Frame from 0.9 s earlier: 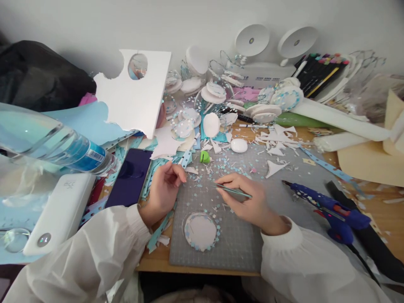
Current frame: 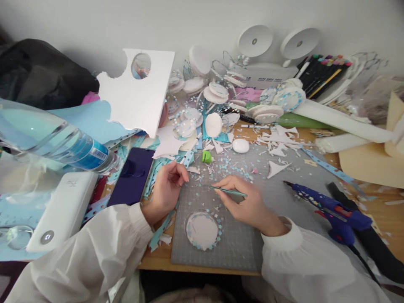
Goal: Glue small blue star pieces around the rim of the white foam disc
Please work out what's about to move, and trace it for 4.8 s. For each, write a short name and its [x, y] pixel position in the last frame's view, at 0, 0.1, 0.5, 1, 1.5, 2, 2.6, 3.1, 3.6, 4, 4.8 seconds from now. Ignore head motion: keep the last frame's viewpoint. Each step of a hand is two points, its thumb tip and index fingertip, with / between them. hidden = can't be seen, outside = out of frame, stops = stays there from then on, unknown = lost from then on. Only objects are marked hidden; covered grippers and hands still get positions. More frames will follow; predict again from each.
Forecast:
teal tweezers: [230, 191] [236, 185] [238, 182] [243, 182] [241, 182] [239, 182] [233, 198] [200, 205] [190, 210] [190, 211] [190, 216]
blue hot glue gun: [331, 206] [331, 206] [331, 206] [331, 206] [331, 206] [331, 206] [331, 206] [331, 206] [331, 206] [368, 207] [256, 179]
small blue star piece: hidden hidden [209, 187] [209, 187] [211, 188] [210, 188] hidden hidden hidden [208, 178] [211, 187]
left hand: [176, 162]/[187, 181] [180, 164]/[189, 183] [205, 191]/[211, 187] [205, 188]/[207, 191] [207, 188]/[208, 193] [207, 189]/[208, 194] [202, 179]/[202, 194] [205, 185]/[199, 201] [206, 191]/[194, 206] [205, 194]/[194, 206] [209, 201]/[189, 210]
right hand: [219, 192]/[221, 195] [223, 186]/[229, 191] [235, 181]/[243, 185] [235, 182]/[245, 186] [235, 182]/[245, 187] [235, 182]/[244, 187] [224, 192]/[222, 202] [233, 220]/[216, 223] [342, 234]/[347, 226] [339, 211]/[344, 208] [251, 189]/[261, 200]

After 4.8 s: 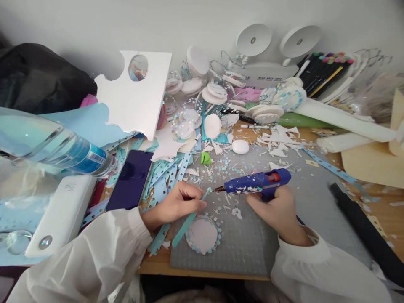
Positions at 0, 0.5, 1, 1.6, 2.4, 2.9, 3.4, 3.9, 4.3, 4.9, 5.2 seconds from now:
teal tweezers: [189, 221] [188, 223] [188, 224] [188, 223] [188, 213] [198, 213] [250, 185] [226, 192] [224, 191] [222, 192] [220, 193]
blue hot glue gun: [256, 182] [254, 183] [255, 184] [256, 183] [334, 204] stops
small blue star piece: [210, 190] [209, 193] [210, 193] [210, 193] hidden hidden hidden [207, 212] stops
left hand: [208, 204]/[187, 214] [208, 207]/[183, 209] [208, 207]/[183, 209] [209, 207]/[184, 212] [199, 190]/[189, 207] [200, 186]/[186, 201] [200, 190]/[192, 206] [196, 214]/[192, 219] stops
right hand: [251, 191]/[261, 203] [251, 191]/[262, 203] [251, 191]/[265, 205] [254, 188]/[261, 193] unknown

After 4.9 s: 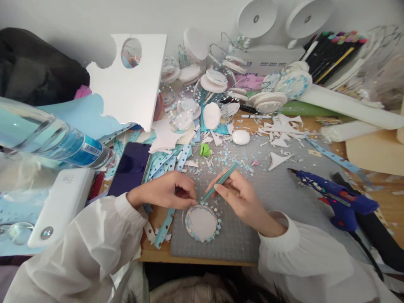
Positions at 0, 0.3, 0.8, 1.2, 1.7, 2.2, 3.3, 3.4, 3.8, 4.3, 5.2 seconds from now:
teal tweezers: [220, 183] [219, 184] [221, 182] [221, 182] [257, 157] [249, 165] [240, 175] [236, 179] [234, 183] [234, 185] [234, 181]
left hand: [197, 205]/[192, 210] [198, 205]/[193, 210] [197, 206]/[194, 210] [198, 206]/[193, 210] [198, 206]/[195, 209] [202, 195]/[191, 206] [201, 193]/[203, 192] [201, 193]/[203, 190] [200, 191]/[201, 191] stops
right hand: [214, 184]/[215, 186] [213, 184]/[214, 187] [216, 184]/[217, 187] [215, 184]/[217, 187] [244, 161]/[246, 158] [234, 167]/[234, 167] [228, 178]/[231, 179] [225, 182]/[228, 183] [222, 187]/[222, 187] [222, 188]/[222, 188] [222, 183]/[225, 185]

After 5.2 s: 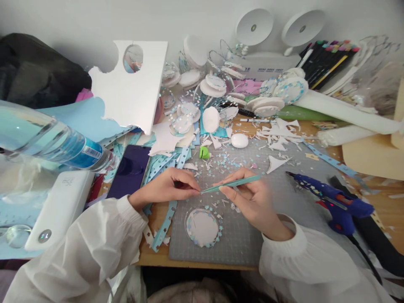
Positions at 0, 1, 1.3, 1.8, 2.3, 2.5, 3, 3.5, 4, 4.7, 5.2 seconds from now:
teal tweezers: [232, 184] [235, 201] [191, 221] [181, 204] [178, 216] [175, 223] [178, 222] stops
blue hot glue gun: [332, 195] [332, 195] [332, 195] [332, 195] [330, 193] [330, 193] [268, 165] [247, 179] [246, 179] [264, 171] [288, 180]
left hand: [200, 195]/[201, 196] [195, 181]/[198, 192] [194, 184]/[175, 201] [191, 180]/[189, 194] [195, 203]/[184, 213] [196, 206]/[184, 215] [197, 208]/[177, 209] [198, 209]/[176, 208] [198, 209]/[176, 208] [197, 210]/[175, 208] [198, 208]/[180, 212]
right hand: [221, 187]/[224, 188] [223, 189]/[220, 191] [187, 203]/[191, 210] unknown

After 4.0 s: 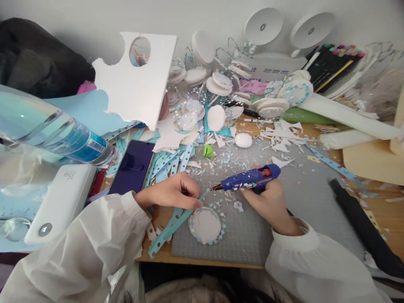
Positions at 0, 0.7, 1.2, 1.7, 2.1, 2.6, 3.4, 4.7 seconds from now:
teal tweezers: [186, 215] [184, 216] [184, 217] [183, 218] [186, 212] [242, 172] [223, 180] [221, 179]
blue hot glue gun: [251, 178] [268, 171] [295, 180] [336, 194] stops
small blue star piece: [208, 190] [207, 190] hidden hidden hidden hidden [207, 202] [209, 202]
left hand: [204, 206]/[181, 205] [203, 207]/[180, 204] [204, 206]/[185, 209] [203, 203]/[186, 210] [200, 184]/[179, 195] [203, 184]/[188, 202] [201, 205]/[194, 209] [203, 204]/[197, 210]
right hand: [241, 183]/[252, 192] [254, 177]/[262, 186] unknown

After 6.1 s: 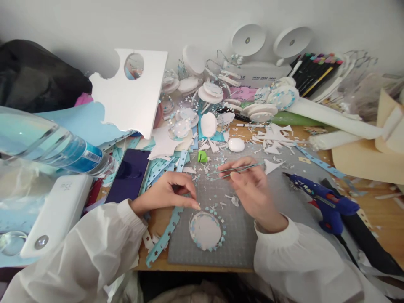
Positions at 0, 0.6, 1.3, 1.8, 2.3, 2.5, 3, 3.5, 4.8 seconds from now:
teal tweezers: [237, 169] [226, 181] [229, 179] [230, 177] [257, 162] [258, 162] [252, 165] [242, 171] [245, 165]
left hand: [201, 210]/[195, 203] [197, 187]/[195, 188] [196, 184]/[196, 184] [198, 188]/[193, 190] [185, 170]/[176, 183] [182, 166]/[171, 184] [188, 170]/[185, 186] [181, 164]/[175, 186] [173, 163]/[179, 186]
right hand: [233, 175]/[236, 170] [219, 188]/[223, 182] [222, 185]/[225, 180] [224, 183]/[228, 178] [250, 160]/[255, 161] [251, 160]/[254, 162] [237, 165]/[242, 165] [230, 171]/[231, 173] [234, 162]/[234, 167]

